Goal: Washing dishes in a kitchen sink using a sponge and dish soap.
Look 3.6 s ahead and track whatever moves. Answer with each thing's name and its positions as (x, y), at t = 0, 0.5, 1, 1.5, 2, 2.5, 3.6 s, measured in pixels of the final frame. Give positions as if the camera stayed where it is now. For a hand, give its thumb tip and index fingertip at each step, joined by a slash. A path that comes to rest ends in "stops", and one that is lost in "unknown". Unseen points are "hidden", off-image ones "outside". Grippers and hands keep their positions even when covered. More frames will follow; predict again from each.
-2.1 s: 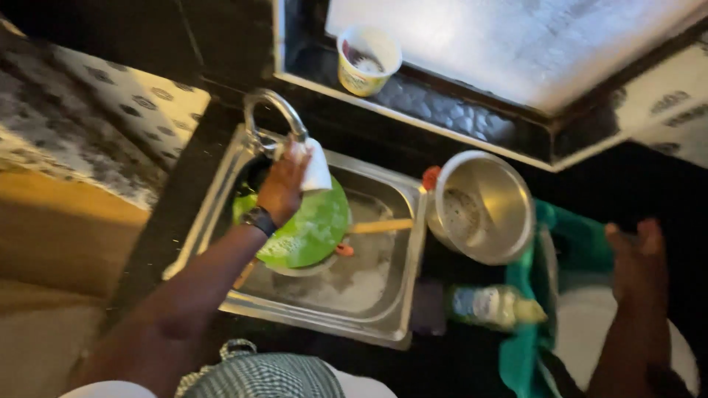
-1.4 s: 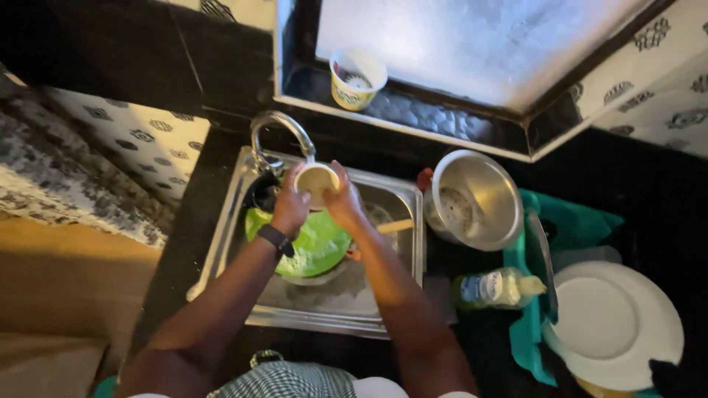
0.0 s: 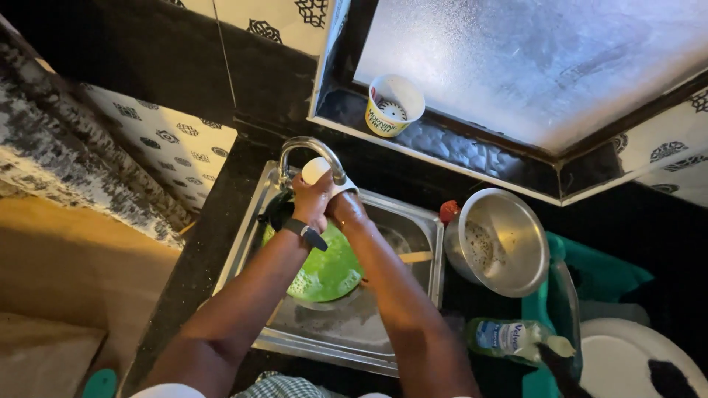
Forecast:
white mug with blue flowers: (324, 177) (342, 199) (338, 206) (340, 215) (340, 220) (345, 218) (384, 240)
left hand: (337, 173)/(319, 173) (316, 174)/(312, 186) (330, 184)/(335, 183) (332, 193)/(333, 184) (313, 176)/(323, 197) (338, 169)/(345, 185) (358, 261)/(363, 244)
right hand: (336, 164)/(331, 171) (359, 193)/(355, 194) (359, 176)/(349, 188) (367, 180)/(351, 197) (365, 197)/(364, 190) (355, 194)/(360, 182) (389, 253)/(420, 229)

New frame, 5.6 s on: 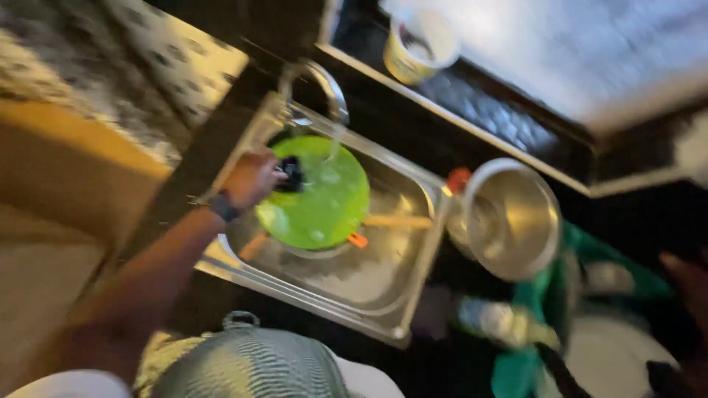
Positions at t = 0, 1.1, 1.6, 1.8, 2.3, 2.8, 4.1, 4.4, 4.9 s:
glossy black cup: (288, 175) (340, 164) (309, 202) (306, 207) (327, 183) (327, 216) (331, 229) (337, 240) (328, 237)
purple sponge: (433, 313) (431, 317) (323, 196) (306, 205) (332, 187) (333, 225) hidden hidden (362, 243)
left hand: (276, 176)/(273, 176) (321, 155)/(327, 142) (309, 185)/(314, 177) (307, 179)/(310, 176) (329, 164)/(333, 162) (328, 207)/(335, 202) (324, 224)/(325, 209) (336, 220)/(346, 211) (316, 187)/(322, 215)
right hand: (664, 267)/(661, 244) (419, 330)/(429, 326) (315, 240)/(322, 210) (291, 251)/(295, 210) (312, 202)/(318, 187) (293, 233)/(303, 211) (361, 225)/(353, 236) (382, 224)/(368, 229) (388, 249)/(380, 232)

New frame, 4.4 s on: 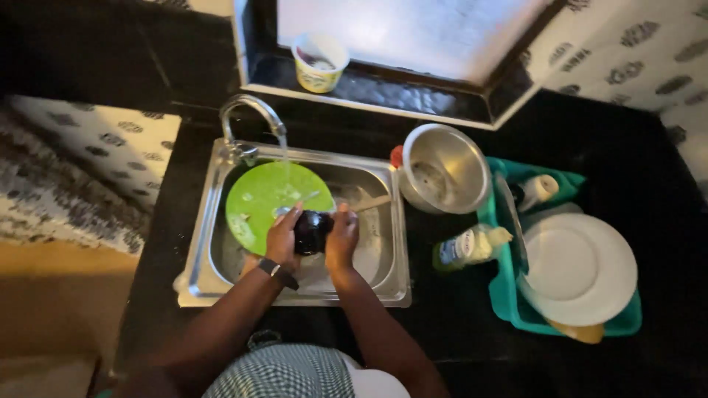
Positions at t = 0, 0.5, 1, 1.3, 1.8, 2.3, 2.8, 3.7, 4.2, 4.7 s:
glossy black cup: (311, 232) (303, 231) (300, 235) (312, 222) (303, 219) (308, 210) (305, 195) (283, 175) (273, 165) (285, 175)
purple sponge: hidden (333, 225) (302, 214) (333, 203) (305, 199) (327, 190) (328, 213) (411, 250) stops
left hand: (304, 216)/(310, 207) (277, 194)/(291, 216) (301, 206)/(308, 220) (299, 195)/(312, 204) (307, 202)/(312, 219) (302, 203)/(307, 201) (304, 195)/(303, 193) (258, 172)/(274, 167) (260, 157)/(277, 157) (265, 154)/(277, 156)
right hand: (343, 205)/(333, 216) (353, 220)/(343, 212) (305, 220)/(317, 199) (326, 216)/(326, 197) (313, 203)/(311, 205) (334, 198)/(330, 185) (318, 216)/(329, 211) (338, 204)/(337, 191) (289, 162)/(297, 154) (298, 147)/(304, 153)

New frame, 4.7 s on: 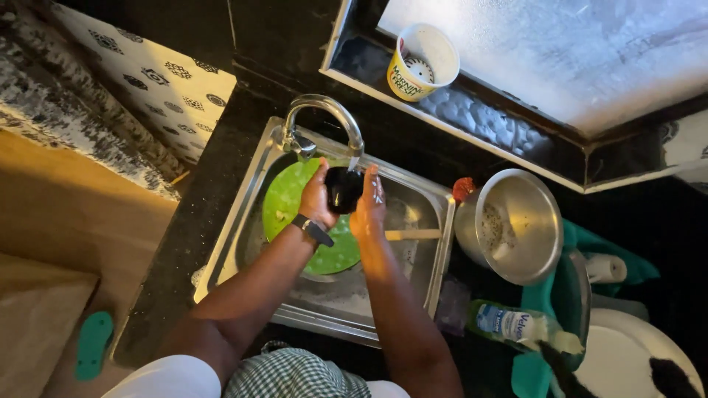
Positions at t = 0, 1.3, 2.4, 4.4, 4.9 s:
glossy black cup: (344, 189) (349, 182) (349, 180) (577, 265) (579, 261)
right hand: (368, 163)/(370, 166) (378, 165)/(356, 167) (345, 185)/(369, 158) (569, 283)/(589, 279) outside

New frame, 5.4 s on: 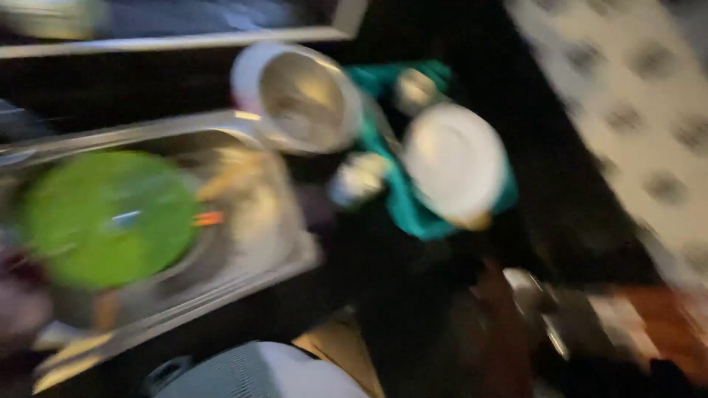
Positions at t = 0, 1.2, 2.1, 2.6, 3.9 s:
glossy black cup: hidden (96, 189) (134, 214) (94, 197) (120, 209)
purple sponge: (314, 208) (314, 208) (190, 194) hidden (122, 217)
right hand: (456, 283)/(468, 250) (135, 208)/(142, 193) (179, 210)/(179, 189) (102, 199)/(111, 192) (127, 252)/(108, 220)

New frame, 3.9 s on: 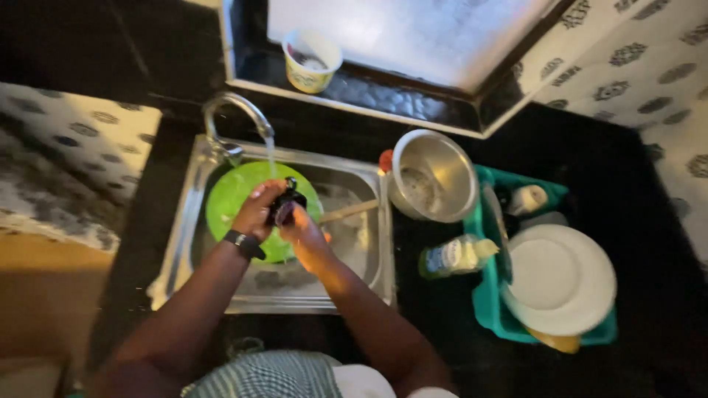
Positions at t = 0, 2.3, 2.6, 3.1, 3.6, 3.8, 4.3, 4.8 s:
glossy black cup: (287, 207) (295, 237) (280, 242) (280, 243) (264, 227) (265, 205) (271, 183) (254, 195)
purple sponge: (284, 212) hidden hidden (308, 228) (255, 205) (259, 175) (293, 171) (270, 184)
left hand: (282, 190)/(283, 189) (280, 226)/(287, 222) (291, 215)/(294, 227) (266, 223)/(276, 223) (245, 200)/(251, 200) (254, 191)/(260, 180) (238, 155)/(257, 171) (250, 176)/(253, 172)
right hand: (282, 237)/(283, 211) (285, 236)/(284, 230) (280, 266)/(276, 253) (293, 216)/(301, 223) (270, 212)/(261, 213) (258, 183)/(268, 180) (296, 170)/(292, 169) (249, 179)/(244, 172)

